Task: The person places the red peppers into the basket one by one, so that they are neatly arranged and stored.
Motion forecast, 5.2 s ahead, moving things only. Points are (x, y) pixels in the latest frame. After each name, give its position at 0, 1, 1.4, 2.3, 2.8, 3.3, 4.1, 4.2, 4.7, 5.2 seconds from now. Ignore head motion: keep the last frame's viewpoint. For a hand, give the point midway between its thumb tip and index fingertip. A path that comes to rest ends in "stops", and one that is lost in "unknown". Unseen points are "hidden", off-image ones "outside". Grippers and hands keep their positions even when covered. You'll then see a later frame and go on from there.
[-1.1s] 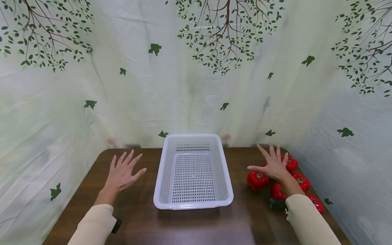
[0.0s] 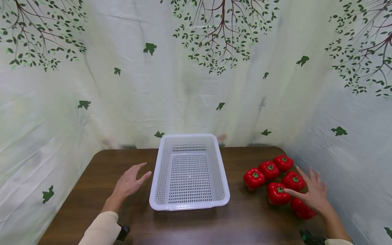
red bell pepper: (303, 207) (303, 207) (304, 204) (303, 204) (308, 202) (311, 202) (303, 182) (300, 180) (282, 166) (260, 157)
left hand: (143, 168) (150, 176) stops
right hand: (286, 177) (300, 196) (300, 199) (300, 202) (305, 199) (309, 198) (298, 179) (296, 177) (279, 165) (257, 155)

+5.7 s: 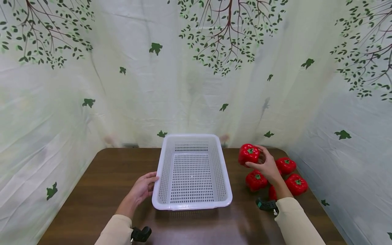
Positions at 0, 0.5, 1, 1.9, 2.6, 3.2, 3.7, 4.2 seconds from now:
red bell pepper: (249, 154) (234, 149) (219, 144) (198, 145) (185, 149) (179, 151) stops
right hand: (245, 153) (230, 148) (215, 143) (195, 143) (183, 146) (177, 149) stops

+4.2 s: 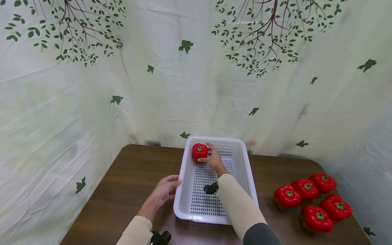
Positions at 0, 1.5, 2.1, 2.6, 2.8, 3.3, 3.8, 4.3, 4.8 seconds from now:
right hand: (197, 150) (219, 157) (234, 162) (250, 167) (257, 169) (277, 179) (298, 192) (306, 202) (305, 205)

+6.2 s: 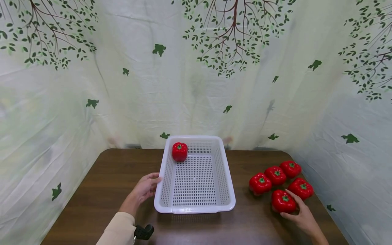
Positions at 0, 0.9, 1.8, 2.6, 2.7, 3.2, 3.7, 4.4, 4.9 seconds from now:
red bell pepper: (284, 201) (281, 204) (284, 198) (273, 180) (271, 178) (261, 173) (249, 169) (231, 163) (220, 162)
right hand: (277, 200) (276, 202) (280, 196) (270, 177) (268, 175) (258, 171) (246, 166) (227, 160) (217, 159)

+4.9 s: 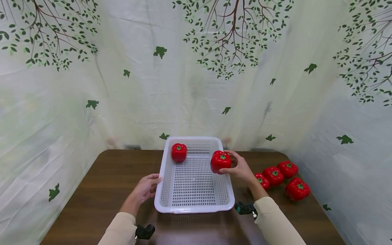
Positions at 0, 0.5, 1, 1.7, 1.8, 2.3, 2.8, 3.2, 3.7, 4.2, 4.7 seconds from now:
red bell pepper: (220, 162) (211, 163) (203, 161) (193, 163) (191, 163) (186, 166) (181, 166) (179, 166) stops
right hand: (217, 159) (206, 161) (198, 159) (188, 160) (186, 161) (181, 163) (177, 163) (174, 164) (174, 165) (183, 160) (195, 160)

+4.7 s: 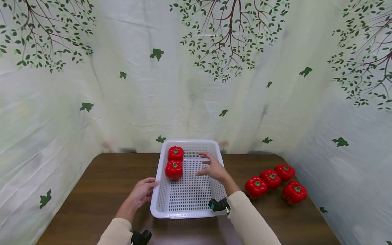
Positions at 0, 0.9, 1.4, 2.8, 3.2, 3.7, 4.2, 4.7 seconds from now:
right hand: (191, 163) (215, 166) (230, 169) (249, 182) (249, 181) (249, 183) stops

